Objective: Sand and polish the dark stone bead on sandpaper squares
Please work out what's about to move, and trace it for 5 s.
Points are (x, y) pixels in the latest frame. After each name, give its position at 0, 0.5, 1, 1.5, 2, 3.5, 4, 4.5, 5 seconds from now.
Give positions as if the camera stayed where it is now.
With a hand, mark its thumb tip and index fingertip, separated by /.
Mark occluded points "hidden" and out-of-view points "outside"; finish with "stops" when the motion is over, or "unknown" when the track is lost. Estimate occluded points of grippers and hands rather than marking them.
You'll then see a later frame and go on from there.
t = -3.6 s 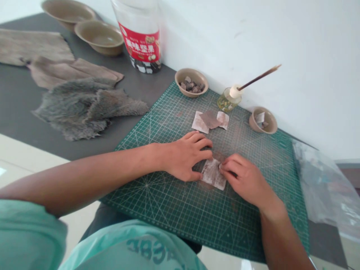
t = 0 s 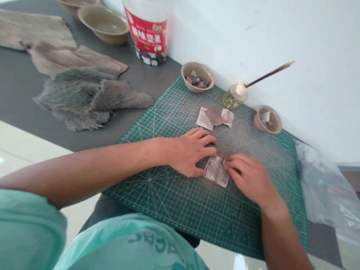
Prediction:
small dark stone bead: (224, 162) (225, 161) (225, 160) (224, 158) (225, 159) (223, 163) (219, 166) (216, 168) (218, 165)

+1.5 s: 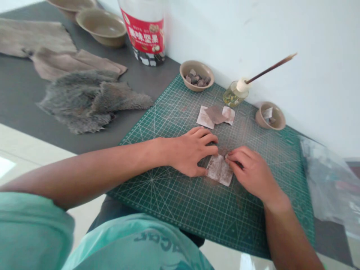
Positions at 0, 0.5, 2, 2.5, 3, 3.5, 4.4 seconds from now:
small dark stone bead: (227, 157) (228, 157) (225, 162) (222, 165) (218, 167) (221, 164) (225, 166)

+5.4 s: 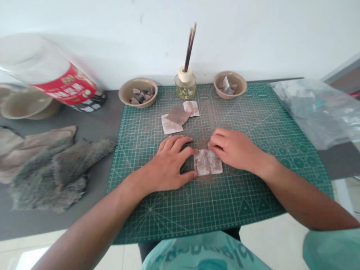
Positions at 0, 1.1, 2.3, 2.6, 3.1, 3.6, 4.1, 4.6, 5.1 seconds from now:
small dark stone bead: (210, 145) (211, 110) (208, 117) (213, 117) (207, 119) stops
left hand: (195, 175)/(198, 154) (213, 120)/(206, 111) (212, 122)/(212, 114) (211, 119)/(212, 115) (205, 113)/(210, 115) (209, 124)/(211, 110) (209, 124)/(212, 115) (208, 124)/(209, 124) (208, 126)/(209, 113)
right hand: (208, 155)/(211, 158) (216, 108)/(217, 113) (213, 116)/(212, 117) (212, 117)/(212, 115) (210, 118)/(211, 117) (214, 114)/(215, 117) (214, 115)/(216, 118) (213, 117)/(213, 118) (214, 117)/(212, 116)

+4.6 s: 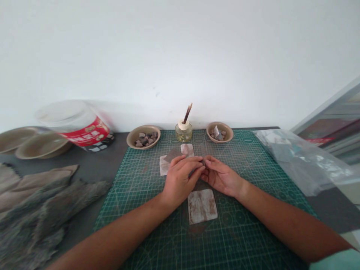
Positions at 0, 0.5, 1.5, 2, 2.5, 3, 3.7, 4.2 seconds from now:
small dark stone bead: (203, 162) (203, 163) (201, 166) (199, 162) (204, 165) (202, 164) (206, 175) (203, 204)
left hand: (201, 168)/(203, 168) (202, 170)/(203, 158) (201, 170)/(204, 163) (198, 166)/(198, 158) (203, 170)/(204, 161) (201, 169)/(203, 159) (194, 173)/(198, 158) (191, 214)/(196, 195)
right hand: (206, 162)/(206, 162) (207, 162)/(205, 160) (202, 166)/(197, 166) (203, 164)/(201, 166) (208, 158)/(202, 164) (206, 165)/(199, 160) (211, 175)/(206, 169) (200, 211)/(201, 202)

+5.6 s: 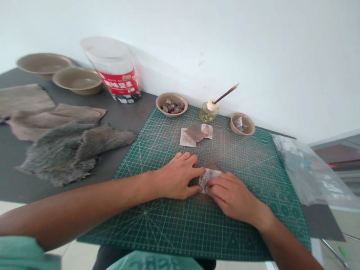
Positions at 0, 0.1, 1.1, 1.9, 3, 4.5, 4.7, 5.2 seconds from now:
small dark stone bead: (207, 187) (208, 176) (215, 178) (215, 177) (217, 172) (206, 181) (209, 187) (213, 173)
right hand: (213, 188)/(211, 191) (215, 182)/(213, 185) (214, 184)/(213, 187) (215, 183)/(215, 186) (216, 179)/(215, 182) (214, 182)/(213, 185) (213, 186)/(213, 189) (212, 182)/(212, 184)

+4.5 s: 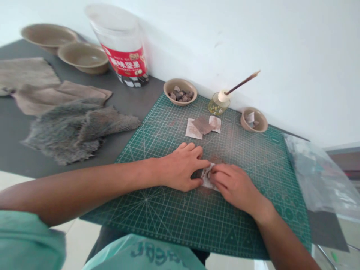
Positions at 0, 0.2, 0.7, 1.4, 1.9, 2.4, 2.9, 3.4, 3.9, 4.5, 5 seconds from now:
small dark stone bead: (209, 175) (212, 182) (217, 168) (209, 174) (208, 186) (217, 176) (217, 164) (208, 180) (213, 181) (209, 185) (220, 174)
right hand: (218, 178)/(216, 181) (216, 181)/(215, 185) (216, 177)/(215, 180) (216, 177)/(215, 181) (215, 185)/(214, 189) (215, 180)/(215, 184) (219, 174)/(217, 177) (216, 179)/(215, 184) (216, 180)/(214, 183) (213, 184)/(213, 187) (218, 180)/(217, 184)

